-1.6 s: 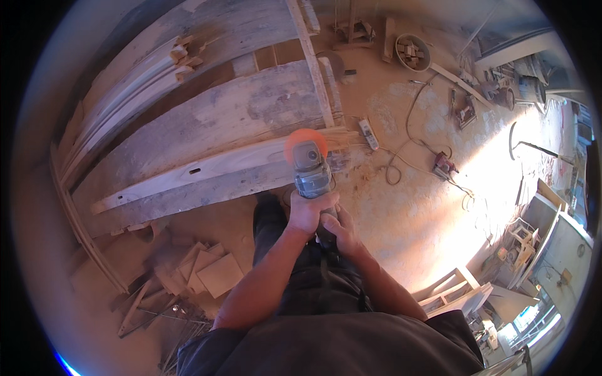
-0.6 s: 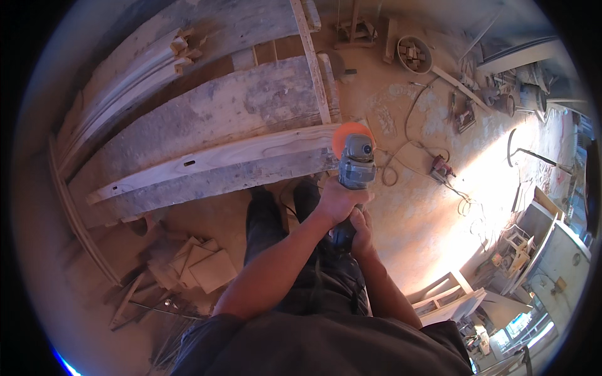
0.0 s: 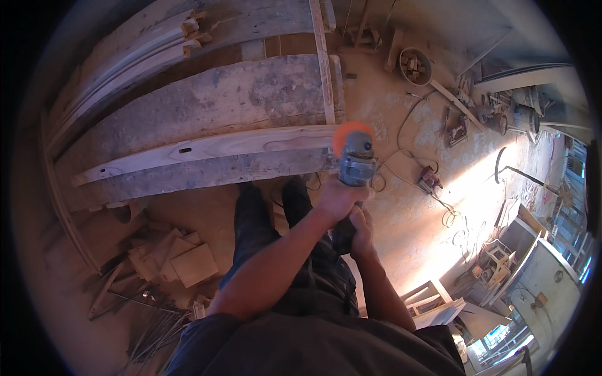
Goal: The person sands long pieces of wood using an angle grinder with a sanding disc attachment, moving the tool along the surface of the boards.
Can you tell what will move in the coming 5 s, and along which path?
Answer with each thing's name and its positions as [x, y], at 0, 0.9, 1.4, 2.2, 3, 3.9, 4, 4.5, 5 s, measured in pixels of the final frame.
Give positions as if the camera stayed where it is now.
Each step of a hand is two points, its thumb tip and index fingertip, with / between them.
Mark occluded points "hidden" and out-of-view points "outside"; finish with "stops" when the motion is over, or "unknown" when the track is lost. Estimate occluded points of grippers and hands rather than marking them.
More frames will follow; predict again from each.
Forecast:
angle grinder with orange sanding disc: [357, 172] [291, 170] [160, 180] [321, 176] [215, 172] [199, 177] [240, 175] [185, 177] [107, 182]
left hand: [363, 192]/[358, 187] [306, 189]/[302, 185] [172, 184]/[178, 185] [334, 197]/[331, 195] [226, 190]/[225, 186] [202, 195]/[204, 188] [237, 198]/[237, 188] [190, 197]/[192, 195] [108, 190]/[113, 188]
right hand: [350, 210]/[341, 206] [295, 211]/[291, 205] [174, 205]/[190, 191] [319, 215]/[315, 208] [221, 209]/[221, 207] [209, 215]/[215, 209] [247, 217]/[247, 213] [188, 212]/[186, 212] [112, 205]/[118, 203]

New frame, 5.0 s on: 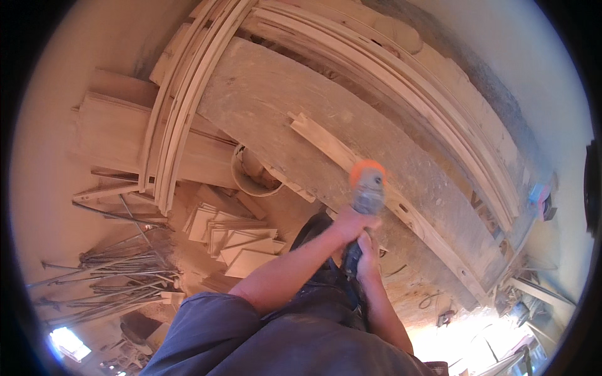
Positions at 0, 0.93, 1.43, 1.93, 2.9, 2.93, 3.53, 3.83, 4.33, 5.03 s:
angle grinder with orange sanding disc: [367, 201] [258, 229] [254, 273] [263, 286] [282, 238] [285, 229] [345, 152] [349, 160] [366, 177] [423, 231]
long wooden rail with mortise slots: [388, 195] [395, 202] [392, 195] [400, 189] [423, 184] [424, 186] [429, 204] stops
left hand: [376, 220]/[372, 217] [264, 222]/[267, 222] [259, 269]/[260, 264] [264, 279]/[264, 272] [299, 232]/[299, 230] [306, 225]/[305, 223] [361, 163]/[359, 164] [363, 169]/[359, 170] [378, 185]/[375, 186] [427, 244]/[424, 247]
right hand: [362, 233]/[356, 230] [422, 249]/[434, 235] [433, 250]/[438, 234] [435, 229]/[440, 217] [455, 227]/[462, 213] [450, 226]/[459, 211] [346, 187]/[345, 185] [345, 197]/[345, 192] [357, 215]/[355, 211] [414, 265]/[409, 262]

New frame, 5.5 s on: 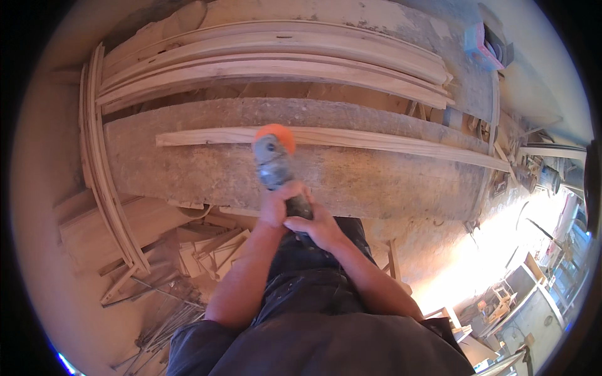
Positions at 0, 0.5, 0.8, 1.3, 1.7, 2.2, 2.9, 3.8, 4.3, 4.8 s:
angle grinder with orange sanding disc: [279, 179] [311, 177] [250, 172] [223, 166] [196, 155] [201, 164] [370, 174] [407, 182] [404, 178] [484, 190]
left hand: [302, 187]/[307, 191] [325, 190]/[322, 186] [273, 183]/[274, 179] [231, 170]/[236, 169] [202, 159]/[208, 161] [209, 166]/[215, 169] [385, 186]/[382, 187] [419, 192]/[413, 193] [419, 186]/[419, 192] [491, 202]/[486, 201]
right hand: [290, 222]/[293, 212] [306, 224]/[306, 221] [264, 215]/[268, 206] [233, 205]/[239, 200] [203, 193]/[211, 188] [210, 202]/[218, 197] [369, 218]/[366, 217] [405, 224]/[400, 223] [411, 219]/[404, 212] [476, 220]/[470, 218]

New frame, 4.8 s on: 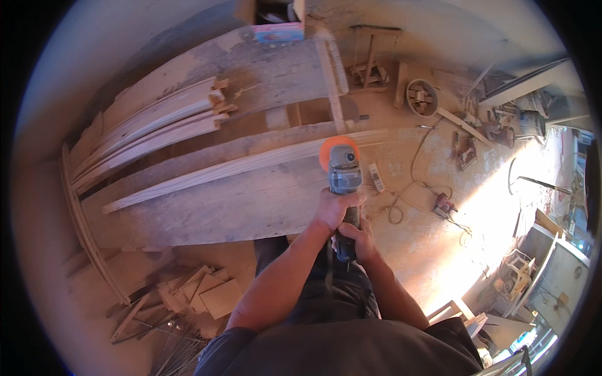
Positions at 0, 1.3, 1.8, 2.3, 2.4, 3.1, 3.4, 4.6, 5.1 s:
angle grinder with orange sanding disc: [346, 183] [374, 171] [361, 170] [311, 182] [275, 189] [218, 201] [341, 179] [204, 198] [121, 210]
left hand: [361, 196]/[357, 196] [386, 186]/[381, 185] [375, 184]/[370, 185] [328, 194]/[325, 193] [292, 201]/[292, 201] [232, 207]/[239, 210] [356, 190]/[351, 192] [212, 205]/[215, 206] [123, 208]/[128, 207]
right hand: [338, 225]/[338, 224] [364, 209]/[357, 210] [354, 212]/[349, 213] [309, 225]/[309, 227] [276, 233]/[279, 236] [228, 239]/[235, 230] [334, 221]/[331, 222] [214, 235]/[219, 236] [129, 229]/[136, 230]

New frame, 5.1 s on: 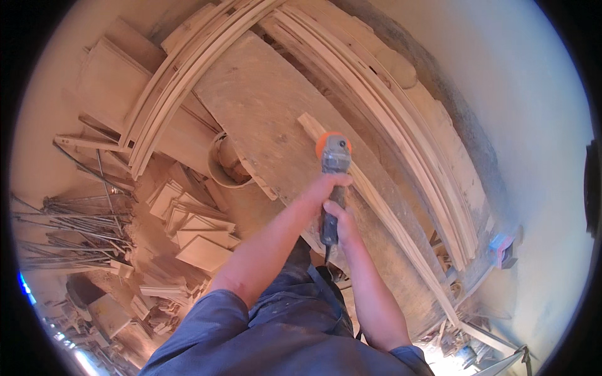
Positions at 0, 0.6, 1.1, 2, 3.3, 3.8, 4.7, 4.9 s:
angle grinder with orange sanding disc: [335, 169] [348, 198] [403, 275] [393, 359] [388, 358] [387, 359] [385, 359] [380, 352]
long wooden rail with mortise slots: [390, 221] [390, 221] [390, 221] [372, 241] [373, 262] [380, 256] [351, 237] [305, 241]
left hand: [346, 179]/[344, 182] [357, 209]/[354, 212] [403, 288]/[398, 287] [391, 284]/[404, 272] [374, 269]/[390, 271] [373, 262]/[382, 252] [288, 272]/[295, 249] [258, 273]/[270, 252]
right hand: [326, 204]/[323, 209] [333, 229]/[330, 231] [383, 295]/[377, 293] [388, 361]/[383, 356] [378, 359]/[374, 354] [375, 360]/[371, 355] [368, 355]/[366, 348] [362, 352]/[360, 346]

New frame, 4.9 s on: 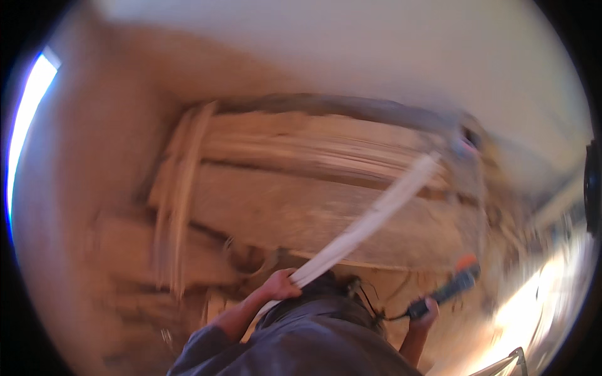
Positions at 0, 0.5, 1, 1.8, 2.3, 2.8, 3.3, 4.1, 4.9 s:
angle grinder with orange sanding disc: [447, 290] [441, 281] [399, 239] [385, 260] [382, 312] [387, 348] [436, 344] [484, 298] [489, 265]
long wooden rail with mortise slots: [325, 259] [265, 237] [199, 186] [203, 170] [206, 153] stops
long grooved wooden rail: [315, 167] [315, 167] [315, 167] [315, 167] [340, 184] [356, 210] [356, 223] [367, 240] [366, 252]
left hand: [301, 292]/[303, 277] [266, 260]/[256, 237] [204, 203]/[196, 194] [220, 179]/[213, 169] [308, 169]/[315, 156] [307, 217]/[315, 204] [334, 226]/[345, 211] [417, 241]/[431, 227] [425, 245]/[435, 235]
right hand: [431, 302]/[426, 300] [448, 258]/[445, 258] [409, 197]/[409, 199] [373, 267]/[373, 264] [362, 313]/[364, 309] [370, 345]/[368, 341] [412, 347]/[417, 339] [470, 304]/[471, 300] [484, 278]/[483, 274]

